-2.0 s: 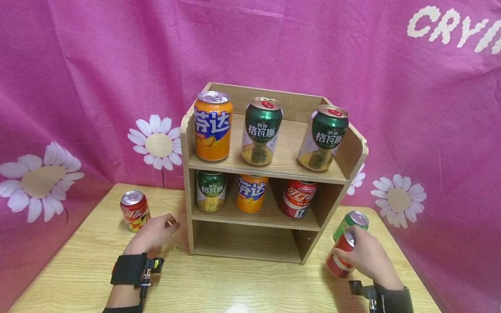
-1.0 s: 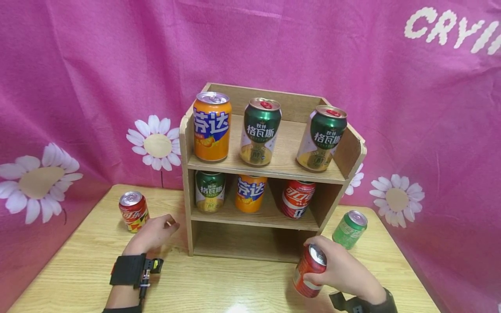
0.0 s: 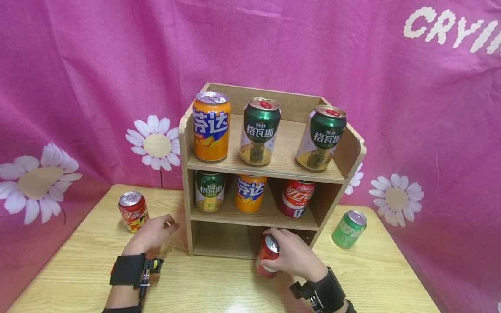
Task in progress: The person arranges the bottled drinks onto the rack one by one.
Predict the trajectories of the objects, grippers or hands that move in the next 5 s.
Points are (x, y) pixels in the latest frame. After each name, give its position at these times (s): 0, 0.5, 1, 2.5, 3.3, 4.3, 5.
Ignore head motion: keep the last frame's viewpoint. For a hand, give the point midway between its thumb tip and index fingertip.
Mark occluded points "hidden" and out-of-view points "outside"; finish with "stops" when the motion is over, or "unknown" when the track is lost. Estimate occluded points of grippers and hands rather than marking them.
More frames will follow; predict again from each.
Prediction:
red and white Coca-Cola can: (268, 256) (256, 250) (252, 247) (228, 239) (215, 237) stops
right hand: (264, 244) (252, 239) (249, 235) (226, 228) (214, 222) stops

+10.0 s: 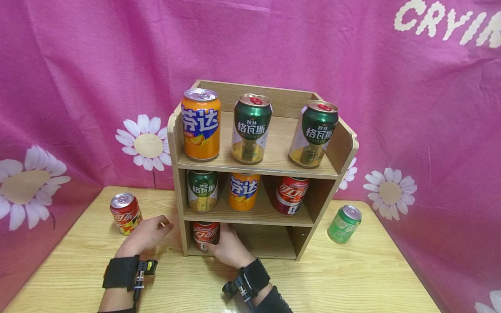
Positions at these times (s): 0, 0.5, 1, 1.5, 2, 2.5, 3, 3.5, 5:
left hand: (178, 223) (178, 223) (179, 224) (179, 225) (183, 221) (176, 204) (129, 194) (133, 198) (139, 203)
right hand: (215, 223) (213, 223) (213, 222) (218, 228) (244, 249) (257, 263) (260, 268) (265, 268) (277, 267)

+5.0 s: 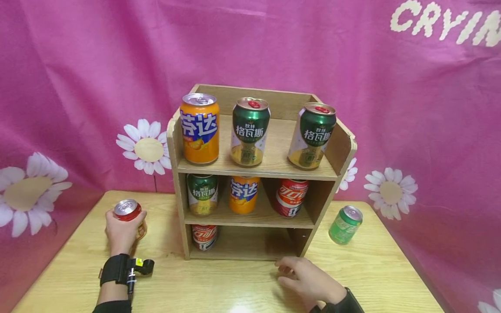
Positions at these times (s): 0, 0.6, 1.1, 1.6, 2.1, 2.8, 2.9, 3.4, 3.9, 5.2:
red and yellow Coca-Cola can: (130, 221) (131, 206) (138, 207) (156, 212) (182, 226) (236, 250) (239, 253) (244, 254) (243, 244) (243, 240)
left hand: (140, 207) (140, 194) (149, 193) (169, 198) (196, 212) (248, 240) (251, 241) (255, 243) (254, 235) (249, 228)

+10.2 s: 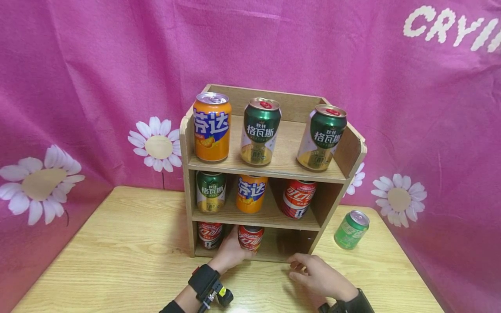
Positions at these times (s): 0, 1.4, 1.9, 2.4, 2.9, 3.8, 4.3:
left hand: (254, 234) (251, 231) (250, 231) (249, 229) (250, 230) (231, 263) (171, 242)
right hand: (289, 264) (290, 264) (291, 264) (293, 262) (292, 263) (327, 266) (365, 251)

